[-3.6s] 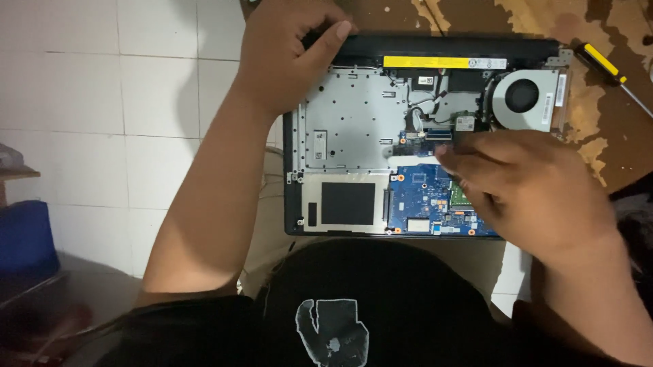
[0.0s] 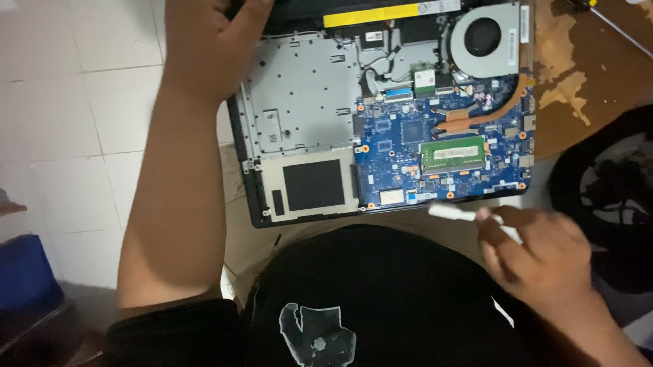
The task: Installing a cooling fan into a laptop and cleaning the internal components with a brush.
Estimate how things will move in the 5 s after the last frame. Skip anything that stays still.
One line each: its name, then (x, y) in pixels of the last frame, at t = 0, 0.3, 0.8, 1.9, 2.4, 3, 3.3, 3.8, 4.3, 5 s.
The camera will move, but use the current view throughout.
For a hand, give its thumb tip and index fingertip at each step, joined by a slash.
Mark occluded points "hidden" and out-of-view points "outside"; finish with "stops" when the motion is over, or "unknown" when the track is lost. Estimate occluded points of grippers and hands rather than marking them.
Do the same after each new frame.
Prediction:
white toothbrush: (474, 217) (497, 216) (528, 213) (523, 213) (535, 199) (540, 167) (556, 142) (569, 130) (566, 116) (578, 65)
left hand: outside/(249, 8) outside/(244, 24) outside outside outside outside outside outside outside outside
right hand: (486, 227)/(484, 218) (503, 224)/(510, 223) (541, 217)/(543, 218) (535, 223)/(547, 221) (536, 211)/(538, 208) (545, 209)/(526, 193) (572, 187)/(563, 144) (606, 169)/(588, 135) (611, 161)/(592, 111) (602, 121)/(585, 77)

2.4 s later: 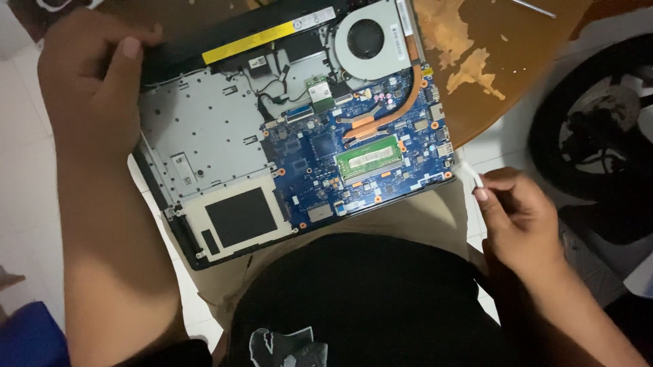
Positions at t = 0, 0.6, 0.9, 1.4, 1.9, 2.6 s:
white toothbrush: (475, 179) (467, 150) (472, 123) (481, 108) (474, 96) (468, 45)
right hand: (479, 191)/(480, 188) (480, 191)/(461, 177) (498, 164)/(477, 125) (525, 141)/(497, 111) (527, 132)/(493, 87) (505, 95)/(476, 56)

